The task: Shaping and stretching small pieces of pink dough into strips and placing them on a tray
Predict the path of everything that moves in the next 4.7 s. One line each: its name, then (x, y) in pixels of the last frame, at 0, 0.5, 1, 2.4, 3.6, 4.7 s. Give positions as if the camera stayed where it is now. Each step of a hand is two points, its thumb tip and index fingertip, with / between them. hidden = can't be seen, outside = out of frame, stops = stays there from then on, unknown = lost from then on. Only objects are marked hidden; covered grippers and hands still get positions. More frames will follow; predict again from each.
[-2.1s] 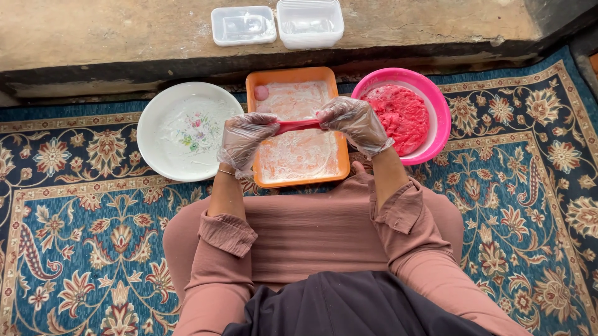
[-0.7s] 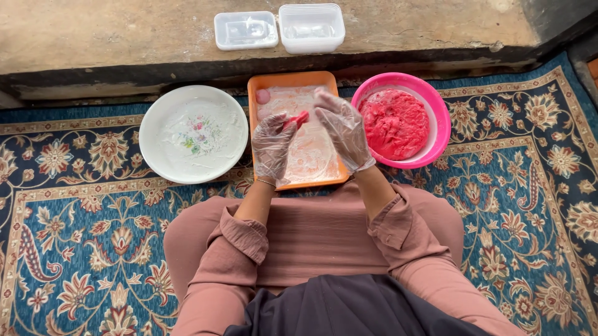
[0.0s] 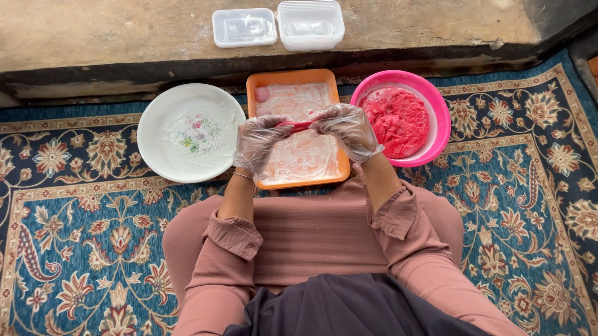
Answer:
small piece of pink dough: (299, 125) (297, 121) (301, 115) (299, 127) (302, 102) (301, 123)
left hand: (295, 127)/(287, 118) (280, 116)/(274, 111) (305, 122)/(297, 106) (286, 122)/(284, 119) (283, 113)/(280, 103) (305, 121)/(295, 121)
right hand: (312, 127)/(315, 115) (324, 114)/(326, 108) (319, 105)/(306, 100) (311, 124)/(311, 117) (321, 104)/(319, 93) (306, 134)/(304, 117)

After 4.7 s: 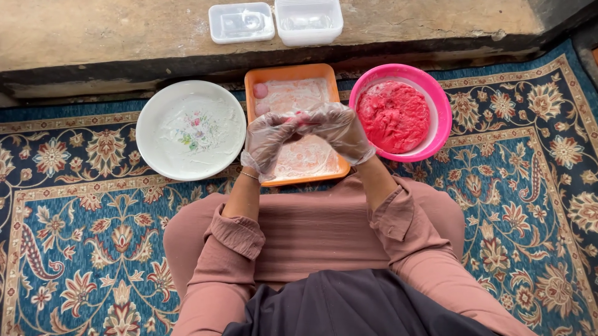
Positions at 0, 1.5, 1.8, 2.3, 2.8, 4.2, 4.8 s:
small piece of pink dough: (299, 120) (296, 99) (284, 114) (295, 121) (297, 117) (285, 112) (298, 121)
left hand: (304, 118)/(294, 118) (288, 114)/(285, 101) (298, 115)/(283, 104) (300, 118)/(291, 105) (292, 115)/(286, 110) (294, 113)/(282, 101) (294, 120)/(291, 107)
right hand: (304, 132)/(302, 115) (349, 78)/(315, 89) (329, 100)/(292, 96) (289, 132)/(289, 107) (306, 121)/(306, 108) (322, 100)/(299, 95) (296, 126)/(294, 118)

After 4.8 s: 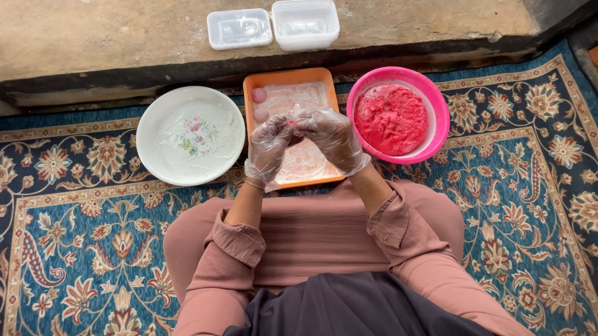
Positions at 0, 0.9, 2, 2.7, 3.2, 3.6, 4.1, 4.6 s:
small piece of pink dough: (293, 124) (293, 125) (284, 115) (286, 122) (295, 128) (293, 125) (295, 105) (276, 118)
left hand: (289, 124)/(286, 111) (277, 123)/(279, 118) (297, 124)/(282, 104) (293, 121)/(288, 109) (288, 124)/(284, 119) (277, 120)/(273, 115) (270, 114)/(268, 106) (284, 119)/(270, 106)
right hand: (291, 129)/(289, 121) (318, 124)/(321, 115) (317, 105)/(288, 103) (283, 131)/(282, 119) (305, 136)/(304, 125) (318, 129)/(319, 117) (342, 85)/(314, 93) (303, 118)/(293, 98)

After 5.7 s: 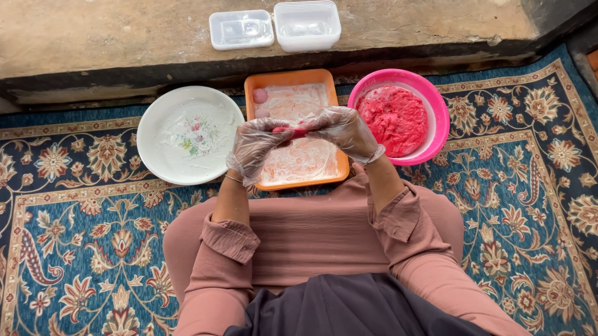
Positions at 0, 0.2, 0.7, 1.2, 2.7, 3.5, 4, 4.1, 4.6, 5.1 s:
small piece of pink dough: (293, 132) (296, 130) (299, 122) (297, 98) (300, 125) (298, 112) (298, 107) (293, 110) (303, 118) (297, 123)
left hand: (296, 131)/(289, 123) (288, 129)/(282, 124) (274, 123)/(272, 118) (286, 113)/(278, 98) (286, 123)/(287, 116) (269, 113)/(272, 108) (306, 127)/(296, 101) (304, 124)/(286, 99) (298, 120)/(292, 103) (296, 120)/(293, 115)
right hand: (303, 136)/(303, 127) (312, 134)/(311, 124) (327, 119)/(326, 112) (338, 94)/(316, 89) (313, 134)/(316, 120) (335, 112)/(333, 105) (309, 114)/(298, 99) (308, 118)/(294, 102) (292, 124)/(298, 92) (306, 128)/(310, 117)

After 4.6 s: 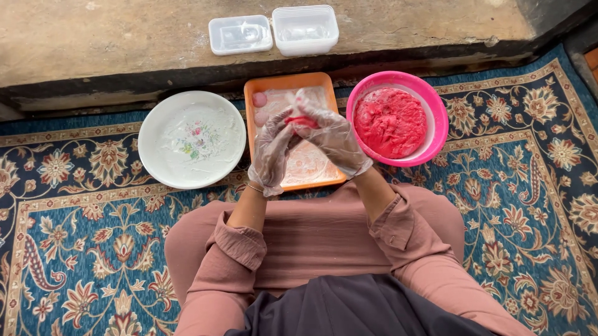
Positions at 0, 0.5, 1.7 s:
small piece of pink dough: (300, 121) (295, 127) (293, 109)
right hand: (289, 128)/(295, 96) (303, 131)/(307, 121) (333, 97)/(310, 95)

